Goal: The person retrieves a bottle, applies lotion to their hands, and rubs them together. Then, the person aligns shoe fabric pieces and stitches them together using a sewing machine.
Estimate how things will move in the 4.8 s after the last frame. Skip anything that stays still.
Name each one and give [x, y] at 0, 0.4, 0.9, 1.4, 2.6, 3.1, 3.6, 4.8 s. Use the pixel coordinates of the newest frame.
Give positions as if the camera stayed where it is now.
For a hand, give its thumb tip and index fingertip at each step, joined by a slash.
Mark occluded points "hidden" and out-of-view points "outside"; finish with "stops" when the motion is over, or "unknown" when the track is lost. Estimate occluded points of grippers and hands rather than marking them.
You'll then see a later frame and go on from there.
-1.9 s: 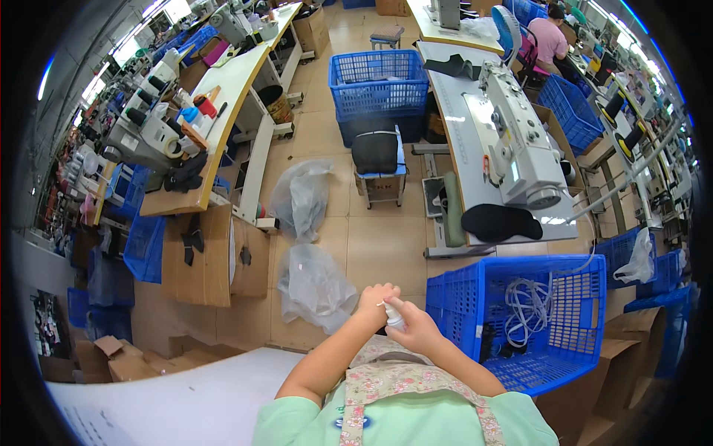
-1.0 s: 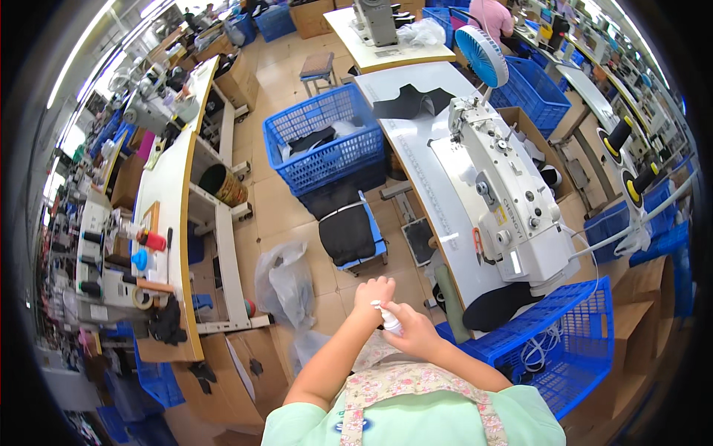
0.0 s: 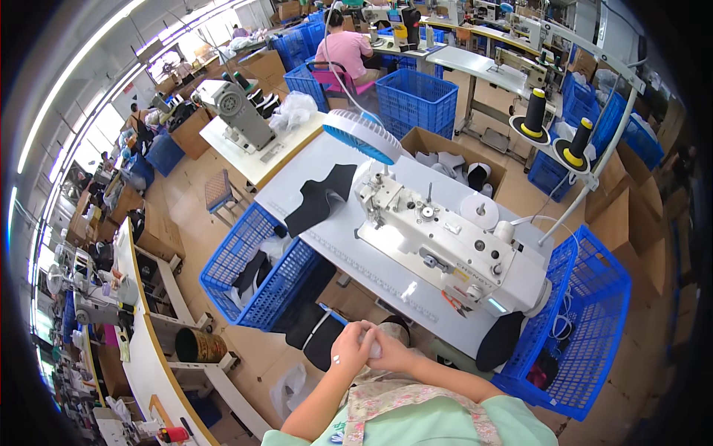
small white lotion bottle: [373, 349] [341, 306] [308, 273] [297, 284] [355, 307] [415, 358] [466, 372] [468, 369]
left hand: [374, 331]/[368, 327] [336, 290]/[332, 286] [304, 259]/[304, 259] [294, 269]/[295, 269] [289, 259]/[288, 251] [312, 255]/[310, 246] [314, 260]/[312, 248] [313, 269]/[312, 260]
right hand: [364, 361]/[363, 321] [329, 317]/[330, 285] [299, 281]/[301, 257] [288, 290]/[300, 266] [348, 313]/[361, 303] [406, 358]/[422, 359] [454, 375]/[480, 370] [464, 363]/[478, 367]

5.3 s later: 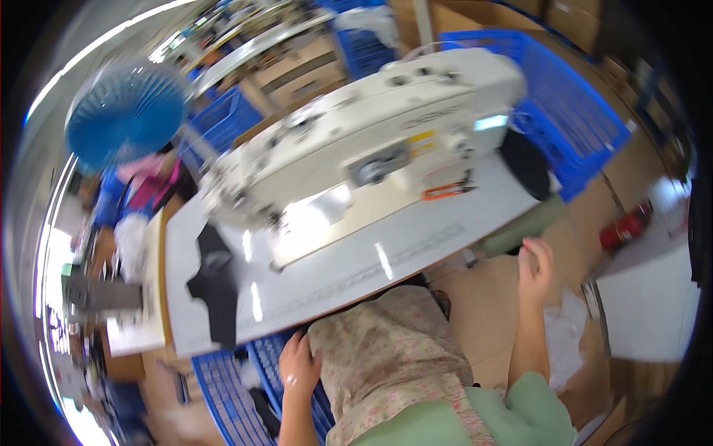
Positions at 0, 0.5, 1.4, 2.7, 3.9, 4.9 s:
left hand: [320, 353]/[308, 336] [366, 340]/[364, 322] [362, 360]/[357, 331] [359, 358]/[358, 339] [361, 377]/[358, 342] [351, 356]/[357, 362]
right hand: [517, 255]/[524, 238] [333, 316]/[292, 341] [299, 361]/[294, 327] [315, 392]/[298, 373] [334, 396]/[319, 384] [348, 400]/[329, 398]

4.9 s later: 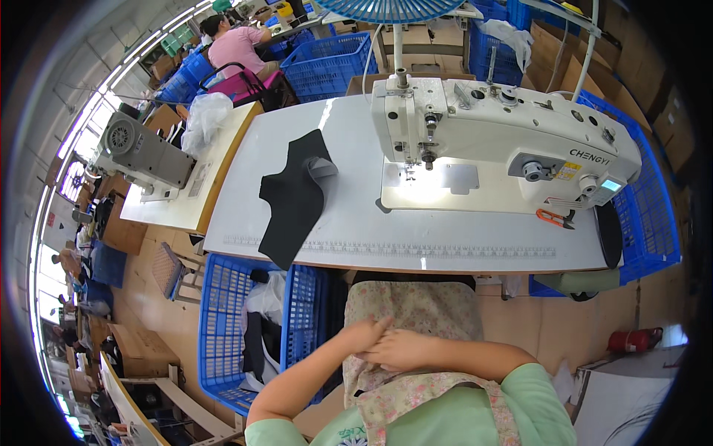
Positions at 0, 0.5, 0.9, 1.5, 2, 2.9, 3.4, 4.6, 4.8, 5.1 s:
left hand: [406, 324]/[399, 333] [420, 340]/[407, 320] [423, 343]/[411, 313] [409, 330]/[404, 331] [407, 323]/[402, 318] [419, 324]/[407, 297] [429, 346]/[417, 317] [417, 328]/[408, 298] [425, 335]/[417, 308] [402, 321]/[394, 316]
right hand: [372, 367]/[352, 357] [358, 358]/[342, 342] [362, 367]/[348, 346] [372, 367]/[356, 352] [378, 357]/[359, 352] [363, 335]/[349, 322] [359, 361]/[342, 347] [359, 335]/[343, 317] [362, 351]/[345, 334] [354, 351]/[339, 333]

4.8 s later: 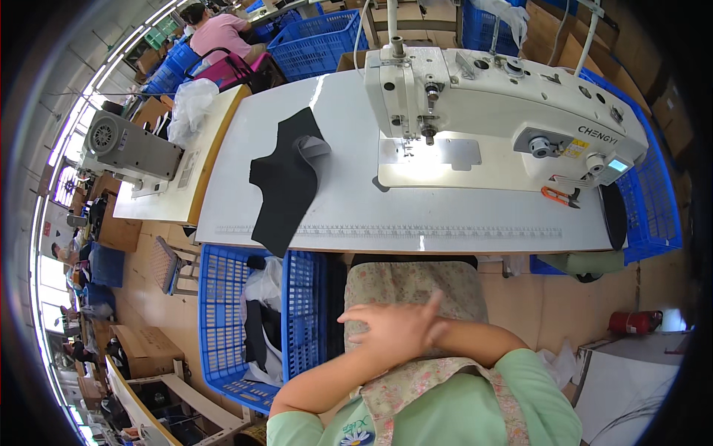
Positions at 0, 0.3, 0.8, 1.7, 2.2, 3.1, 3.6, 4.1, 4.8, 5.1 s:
left hand: [429, 320]/[421, 292] [405, 306]/[396, 299] [419, 312]/[419, 288] [405, 305]/[399, 306] [433, 329]/[424, 304] [422, 312]/[419, 308] [420, 307]/[414, 308] [346, 295]/[356, 299] [364, 315]/[359, 301] [365, 317]/[366, 311]
right hand: [364, 337]/[346, 320] [357, 338]/[340, 320] [361, 339]/[340, 308] [364, 343]/[354, 334] [369, 355]/[348, 314] [374, 339]/[359, 317] [381, 341]/[370, 329] [426, 321]/[420, 310] [454, 311]/[454, 300] [440, 308]/[444, 297]

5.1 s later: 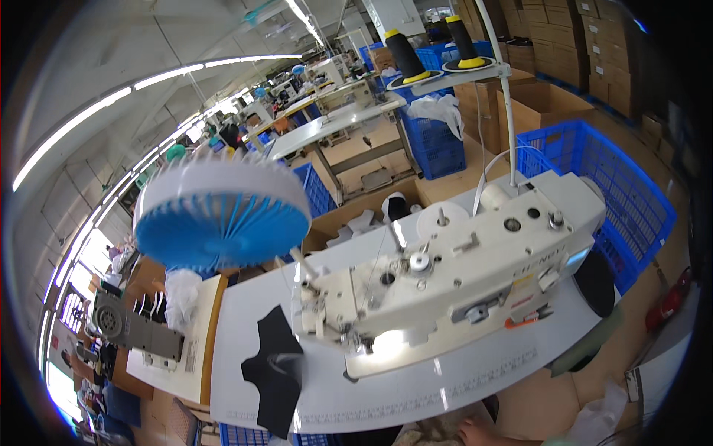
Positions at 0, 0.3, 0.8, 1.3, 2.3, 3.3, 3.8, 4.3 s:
black shoe upper fabric with grey lining: [274, 368] [274, 368] [274, 368] [274, 368] [274, 368] [274, 384] [275, 402] [281, 388]
left hand: outside [377, 442]/[378, 438] [376, 439]/[376, 437] outside [368, 440]/[370, 443] [307, 408]/[289, 394] [297, 391]/[294, 383] [308, 380]/[296, 362]
right hand: [454, 435]/[456, 424] [459, 423]/[461, 417] [481, 415]/[483, 415] [502, 426]/[498, 427] [499, 417]/[498, 420] [449, 377]/[446, 371] [441, 383]/[440, 376] [522, 330]/[526, 323]

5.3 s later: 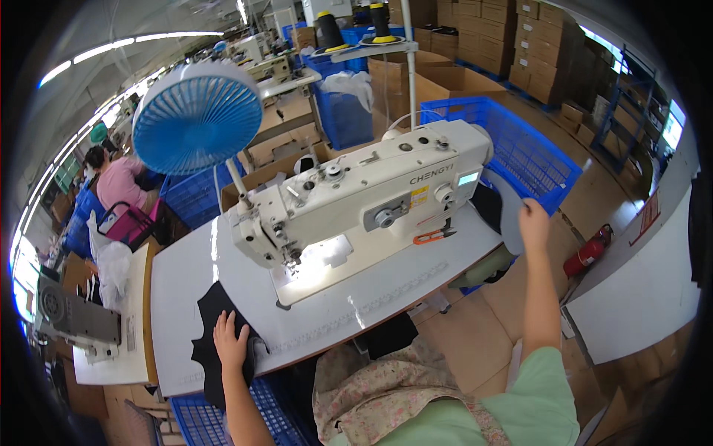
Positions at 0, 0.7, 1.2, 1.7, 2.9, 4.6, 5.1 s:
black shoe upper fabric with grey lining: [222, 341] [259, 349] [282, 356] [308, 351] [310, 349] [306, 345] [307, 339]
black insole-shaped fabric piece: [509, 214] [382, 294] [375, 284] [363, 266] [360, 262] [364, 260] [355, 261]
left hand: [246, 329]/[231, 313] [277, 347]/[262, 327] [285, 326]/[267, 302] [317, 315]/[303, 289] [319, 308]/[302, 280] [317, 304]/[298, 280] [318, 301]/[302, 277]
right hand: [525, 209]/[524, 202] [399, 323]/[400, 312] [336, 291]/[332, 281] [324, 288]/[317, 282] [320, 282]/[315, 276] [318, 282]/[311, 275] [433, 236]/[437, 220]

